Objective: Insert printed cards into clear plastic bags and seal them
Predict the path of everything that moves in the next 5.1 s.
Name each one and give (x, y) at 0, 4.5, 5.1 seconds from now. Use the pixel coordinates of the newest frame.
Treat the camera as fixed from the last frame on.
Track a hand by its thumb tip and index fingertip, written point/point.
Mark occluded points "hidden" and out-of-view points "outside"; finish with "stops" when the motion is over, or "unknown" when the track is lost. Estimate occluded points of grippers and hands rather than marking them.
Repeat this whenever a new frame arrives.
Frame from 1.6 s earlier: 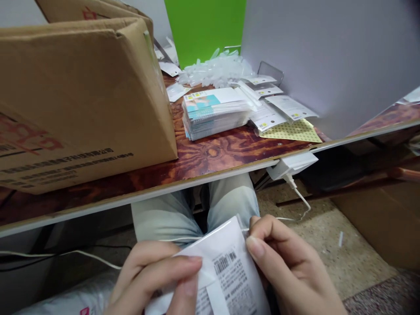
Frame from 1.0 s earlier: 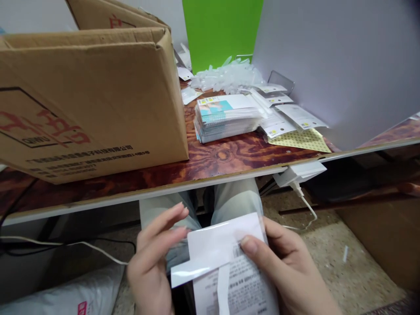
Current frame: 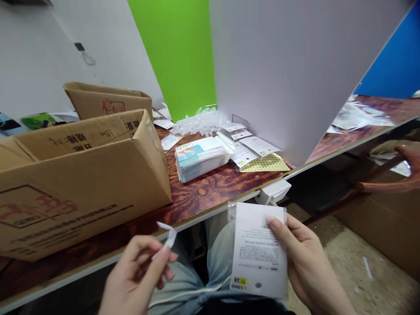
bunch of printed cards in clear plastic bags: (259, 250) (202, 305) outside
right hand: (269, 219)/(261, 217) (210, 242)/(209, 259) (211, 263)/(206, 260)

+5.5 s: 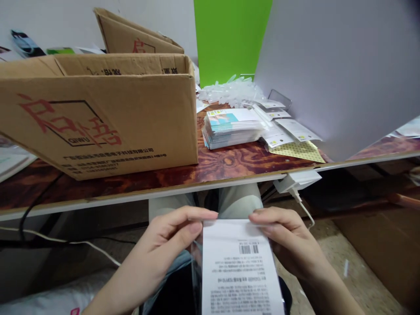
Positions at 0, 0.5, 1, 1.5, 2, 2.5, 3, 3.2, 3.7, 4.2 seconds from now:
bunch of printed cards in clear plastic bags: (239, 271) (239, 284) (240, 282) (242, 278) (237, 252) (241, 249) (240, 257) (238, 258) (233, 256) (241, 249)
left hand: (205, 220)/(217, 220) (196, 243)/(214, 273) (189, 241)/(207, 261) (193, 234)/(212, 253) (211, 231)/(195, 258) (207, 226)/(190, 215) (251, 227)/(237, 240) (248, 222)/(234, 240) (243, 219)/(232, 234) (237, 229)/(231, 239)
right hand: (259, 225)/(254, 220) (271, 244)/(274, 272) (268, 240)/(276, 279) (266, 238)/(280, 276) (236, 221)/(251, 191) (253, 221)/(254, 237) (250, 231)/(251, 250) (249, 230)/(250, 251) (244, 232)/(245, 251) (254, 223)/(254, 241)

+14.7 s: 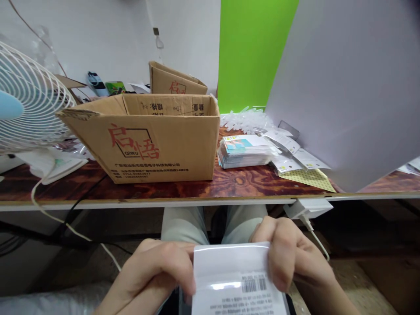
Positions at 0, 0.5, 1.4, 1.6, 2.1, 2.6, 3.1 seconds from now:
bunch of printed cards in clear plastic bags: (236, 290) (230, 287) (222, 250) (228, 251) (235, 256) (261, 234) (262, 226)
right hand: (272, 254)/(281, 297) (262, 247)/(276, 281) (241, 223)/(243, 237) (241, 227)/(245, 242) (238, 224)/(238, 242) (278, 203)/(275, 215) (260, 244)/(251, 224)

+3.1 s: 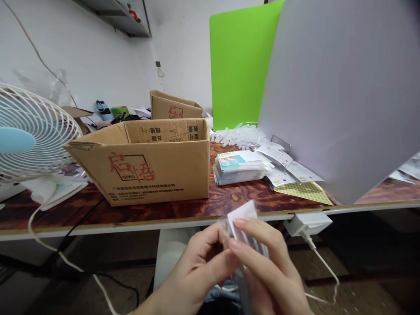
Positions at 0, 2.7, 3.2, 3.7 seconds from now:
bunch of printed cards in clear plastic bags: (248, 249) (243, 195) (253, 188) (265, 180)
left hand: (240, 249)/(233, 263) (245, 187)/(235, 183) unknown
right hand: (250, 269)/(234, 249) (270, 141)/(272, 134) (279, 136)/(284, 132) (313, 172)/(320, 172)

